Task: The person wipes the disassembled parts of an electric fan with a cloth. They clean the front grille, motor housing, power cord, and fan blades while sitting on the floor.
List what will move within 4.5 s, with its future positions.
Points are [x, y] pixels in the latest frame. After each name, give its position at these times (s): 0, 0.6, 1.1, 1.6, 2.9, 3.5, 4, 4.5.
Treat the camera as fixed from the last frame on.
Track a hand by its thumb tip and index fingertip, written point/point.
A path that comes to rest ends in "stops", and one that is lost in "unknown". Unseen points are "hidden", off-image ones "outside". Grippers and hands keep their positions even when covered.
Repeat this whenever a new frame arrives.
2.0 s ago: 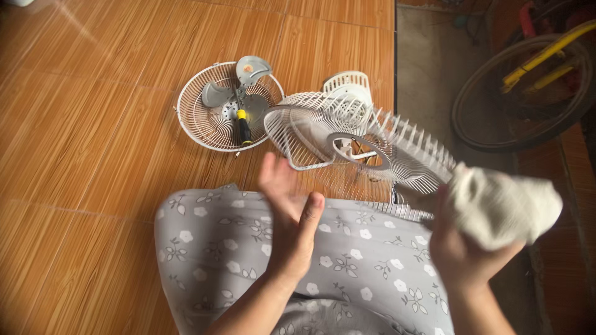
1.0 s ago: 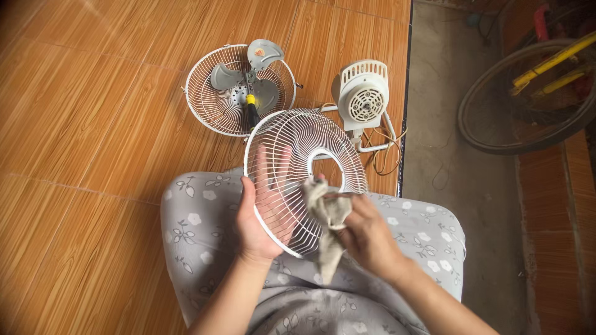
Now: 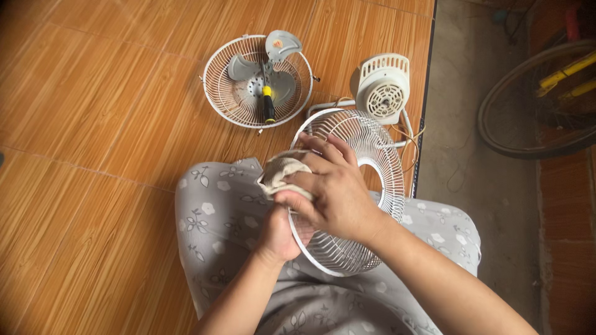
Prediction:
white wire fan grille with open center ring: [352, 194] [354, 210] [356, 195] [367, 206] [371, 218] [371, 215] [373, 202] [362, 158]
beige cleaning cloth: [284, 174] [334, 152] [366, 131] [373, 130] [366, 141] [379, 156] [394, 118] [386, 95]
left hand: [288, 182]/[319, 174] [311, 198]/[346, 181] [320, 209]/[337, 172] [330, 210]/[351, 165] [332, 172]/[339, 180] [321, 162]/[326, 182] [342, 131]/[336, 142] [359, 83]/[354, 92]
right hand: [284, 199]/[287, 181] [327, 182]/[326, 170] [364, 150]/[367, 133] [353, 162]/[354, 148] [356, 150]/[359, 144] [377, 161]/[373, 154] [386, 134]/[392, 115] [376, 103]/[400, 94]

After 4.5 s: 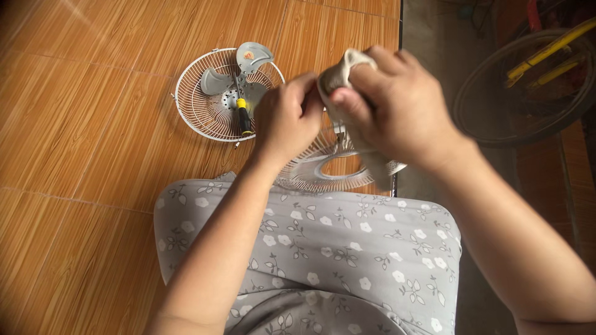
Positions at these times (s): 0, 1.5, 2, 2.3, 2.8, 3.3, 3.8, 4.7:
white wire fan grille with open center ring: [335, 156] [327, 134] [345, 147] [339, 148] [333, 115] [343, 136] [351, 152] [345, 147]
beige cleaning cloth: [348, 93] [375, 104] [299, 123] [309, 175] [334, 96] [315, 137] [302, 114] [406, 73]
left hand: [324, 83]/[321, 92] [311, 101]/[304, 128] [268, 130]/[282, 136] [272, 130]/[277, 153] [247, 132]/[274, 131] [260, 142]/[292, 145] [284, 146]/[299, 165] [264, 155]/[289, 166]
right hand: [339, 102]/[362, 91] [372, 86]/[378, 87] [294, 146]/[297, 140] [318, 192]/[304, 177] [342, 109]/[342, 85] [320, 160]/[304, 143] [302, 129]/[297, 105] [402, 57]/[390, 47]

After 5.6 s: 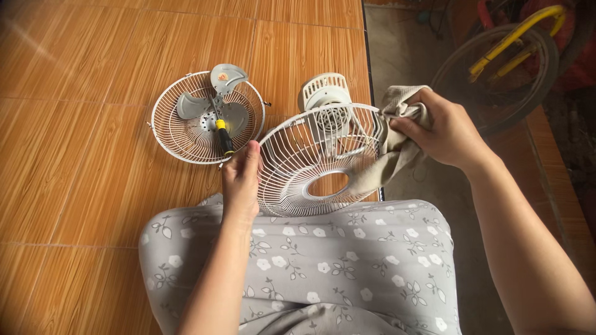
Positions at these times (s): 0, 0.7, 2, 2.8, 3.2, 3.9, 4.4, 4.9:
white wire fan grille with open center ring: [321, 162] [317, 144] [291, 150] [298, 149] [363, 128] [376, 122] [339, 135] [347, 154]
beige cleaning cloth: [395, 130] [408, 147] [351, 192] [392, 186] [436, 226] [459, 313] [464, 324] [465, 322]
cream fan motor housing with stand: [327, 106] [327, 106] [355, 103] [445, 120] [539, 176] [588, 306] [588, 326] [565, 309]
left hand: [256, 144]/[262, 164] [229, 148]/[243, 148] [205, 157]/[223, 159] [224, 155]/[237, 171] [278, 117]/[283, 140] [300, 92]/[318, 107] [268, 118]/[285, 131] [296, 114]/[277, 111]
right hand: [393, 125]/[401, 109] [414, 134]/[405, 123] [346, 136]/[375, 125] [412, 152]/[458, 146] [468, 196]/[519, 207] [488, 287]/[537, 317] [493, 303]/[534, 331] [489, 298]/[523, 317]

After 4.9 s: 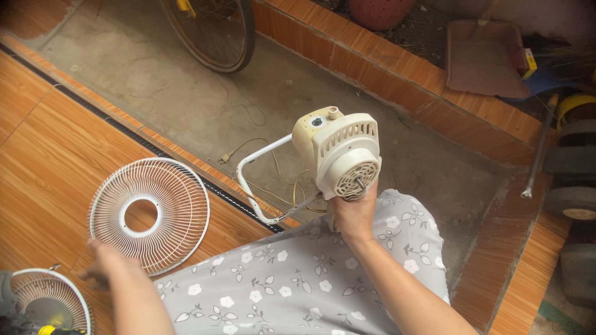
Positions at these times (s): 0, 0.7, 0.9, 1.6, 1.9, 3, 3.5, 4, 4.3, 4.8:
beige cleaning cloth: [332, 216] [373, 203] [385, 199] [354, 167] [355, 117] [297, 139] [199, 153] [80, 166] outside outside
cream fan motor housing with stand: [337, 154] [350, 160] [338, 172] [302, 162] [338, 171] [326, 191] [255, 198] [141, 224] [59, 278] outside
left hand: [86, 242]/[76, 255] [368, 207]/[308, 123] [346, 221]/[299, 135] [319, 204]/[283, 139] [343, 229]/[307, 134] [330, 233]/[289, 159] [275, 215]/[191, 149] [164, 260]/[91, 205] [71, 326]/[13, 269] outside
right hand: [324, 183]/[350, 164] [335, 202]/[346, 179] [379, 216]/[375, 178] [361, 168]/[338, 156] [381, 121]/[349, 126] [309, 158]/[297, 156] [231, 211]/[226, 175] [76, 159]/[71, 168] outside [11, 327]/outside

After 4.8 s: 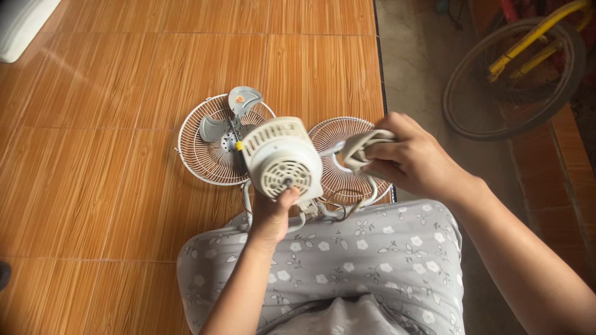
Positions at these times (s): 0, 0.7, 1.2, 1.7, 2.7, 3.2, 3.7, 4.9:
beige cleaning cloth: [365, 149] [346, 189] [342, 145] [335, 149] [353, 148] [356, 175] [360, 156] [377, 170]
cream fan motor housing with stand: [282, 163] [295, 160] [298, 157] [300, 166] [325, 183] [314, 171] [310, 158] [282, 153]
left hand: [297, 190]/[280, 152] [309, 187]/[287, 149] [310, 177]/[287, 146] [320, 195]/[304, 155] [337, 219]/[302, 154] [322, 195]/[302, 157] [270, 177]/[316, 157] [238, 179]/[273, 149]
right hand: [356, 176]/[352, 155] [332, 207]/[324, 205] [336, 170]/[325, 153] [325, 173]/[318, 156] [342, 166]/[338, 159] [352, 186]/[340, 168] [361, 173]/[350, 153] [360, 194]/[360, 185]

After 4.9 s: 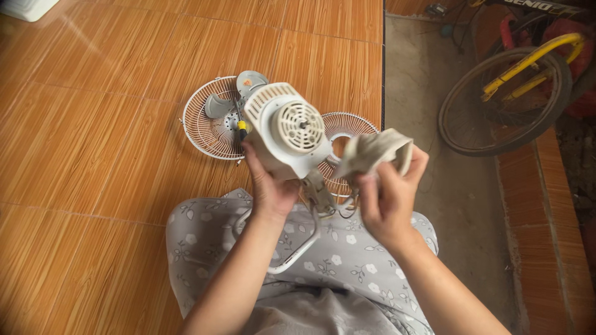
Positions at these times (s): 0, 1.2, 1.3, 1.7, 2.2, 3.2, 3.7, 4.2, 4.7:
beige cleaning cloth: [374, 153] [364, 164] [388, 158] [332, 136] [359, 147] [381, 153] [423, 136] [376, 160] [382, 176]
cream fan motor housing with stand: [287, 132] [305, 156] [307, 152] [295, 146] [306, 151] [319, 153] [324, 155] [318, 135] [302, 140]
left hand: [242, 148]/[278, 129] [254, 158]/[296, 138] [256, 156]/[296, 138] [263, 160]/[294, 143] [266, 157]/[295, 142] [292, 159]/[283, 134] [305, 162]/[281, 130] [310, 154]/[274, 117] [272, 152]/[265, 130]
right hand: [355, 173]/[356, 165] [356, 178]/[361, 157] [386, 167]/[385, 147] [322, 170]/[323, 146] [346, 169]/[345, 153] [375, 153]/[380, 133] [401, 136]/[395, 131] [366, 173]/[354, 185] [410, 168]/[393, 156]

